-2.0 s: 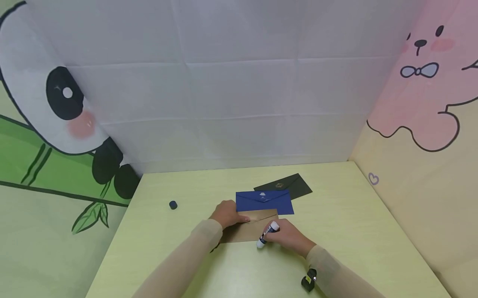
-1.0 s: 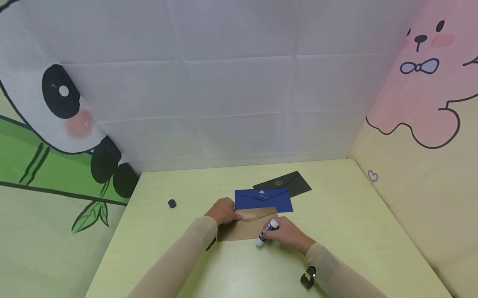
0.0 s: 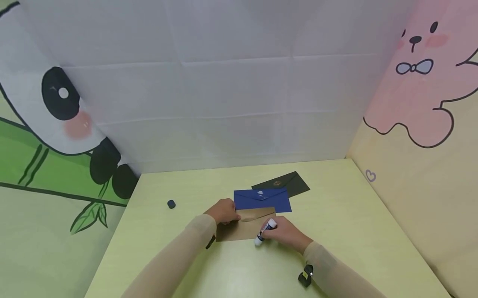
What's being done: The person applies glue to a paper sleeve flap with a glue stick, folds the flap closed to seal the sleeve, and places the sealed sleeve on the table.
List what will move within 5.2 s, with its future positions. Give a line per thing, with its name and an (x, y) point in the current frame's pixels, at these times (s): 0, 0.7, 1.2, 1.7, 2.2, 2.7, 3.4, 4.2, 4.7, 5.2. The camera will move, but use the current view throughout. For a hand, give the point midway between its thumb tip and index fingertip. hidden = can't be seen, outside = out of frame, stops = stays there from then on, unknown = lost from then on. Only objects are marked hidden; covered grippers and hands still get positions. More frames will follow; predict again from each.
left hand: (231, 217) (245, 218) (241, 217) (237, 217) (232, 216) (229, 214) (231, 215) (245, 216) (242, 216) (239, 217)

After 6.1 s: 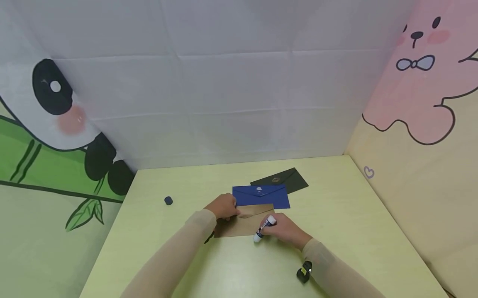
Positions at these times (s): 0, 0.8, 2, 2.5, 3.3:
blue and white glue stick: (264, 228) (264, 228) (266, 220) (267, 205) (265, 203)
left hand: (230, 212) (227, 210) (226, 210) (235, 209) (259, 220)
right hand: (254, 230) (254, 230) (255, 220) (258, 202) (257, 202)

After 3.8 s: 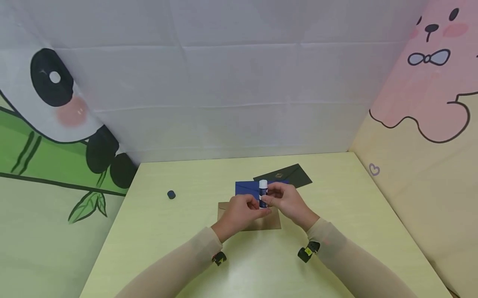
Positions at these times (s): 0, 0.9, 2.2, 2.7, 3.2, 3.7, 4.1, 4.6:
blue and white glue stick: (263, 195) (265, 199) (265, 201) (261, 202) (262, 202) (265, 206) stops
right hand: (256, 195) (257, 198) (257, 198) (254, 200) (254, 201) (258, 204) stops

